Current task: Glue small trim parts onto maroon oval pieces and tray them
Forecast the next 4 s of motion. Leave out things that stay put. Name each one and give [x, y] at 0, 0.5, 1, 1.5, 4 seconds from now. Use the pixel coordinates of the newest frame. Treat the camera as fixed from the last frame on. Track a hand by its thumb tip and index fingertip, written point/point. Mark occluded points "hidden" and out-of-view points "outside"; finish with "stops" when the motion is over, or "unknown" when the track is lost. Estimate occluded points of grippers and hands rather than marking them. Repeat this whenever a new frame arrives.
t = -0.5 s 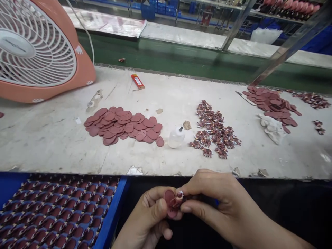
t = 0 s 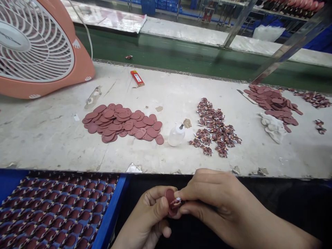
maroon oval piece: [171, 201] [168, 203] [166, 203] [165, 195] hidden
small maroon and white trim part: [176, 203] [173, 213] [171, 214] [169, 199] hidden
left hand: [170, 198]/[177, 194] [167, 201]/[172, 195] [170, 204]/[172, 196] [162, 194]/[168, 189] [76, 176]/[71, 162]
right hand: [182, 205]/[182, 216] [178, 214]/[175, 220] [178, 214]/[172, 220] [173, 217]/[163, 187] [171, 148]/[185, 123]

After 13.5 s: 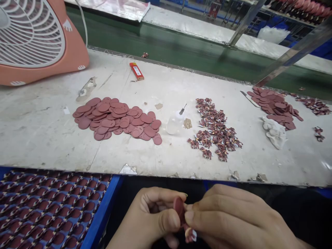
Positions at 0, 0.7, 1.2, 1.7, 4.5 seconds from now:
maroon oval piece: [179, 210] [176, 201] [172, 202] [169, 202] hidden
small maroon and white trim part: [190, 233] [183, 215] [177, 210] [173, 209] hidden
left hand: [185, 214]/[186, 199] [178, 199]/[181, 196] [169, 198]/[180, 197] [166, 195]/[178, 196] unknown
right hand: [194, 219]/[184, 219] [191, 213]/[182, 213] [186, 227]/[178, 194] [180, 215]/[170, 207] [183, 129]/[195, 107]

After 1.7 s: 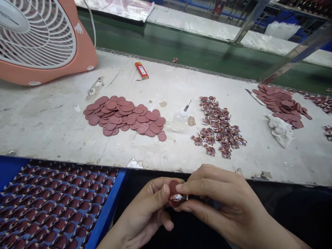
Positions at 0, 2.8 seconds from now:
right hand: [185, 203]/[175, 195] [187, 126]/[199, 105]

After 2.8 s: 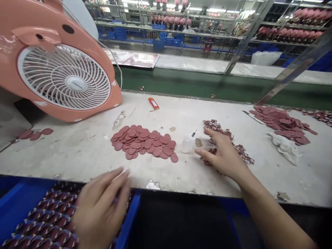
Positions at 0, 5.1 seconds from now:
right hand: [196, 147]/[203, 129] [198, 93]/[198, 90]

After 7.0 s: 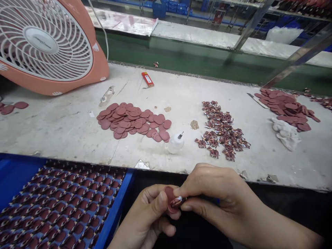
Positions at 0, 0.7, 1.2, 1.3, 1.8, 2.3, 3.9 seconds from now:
maroon oval piece: [170, 199] [168, 208] [169, 197] [169, 194] [167, 195] [161, 196] outside
small maroon and white trim part: [177, 201] [178, 230] [175, 209] [174, 205] [171, 204] [167, 201] outside
left hand: [170, 193]/[177, 198] [170, 208]/[175, 199] unknown
right hand: [181, 203]/[169, 201] [185, 223]/[177, 219] unknown

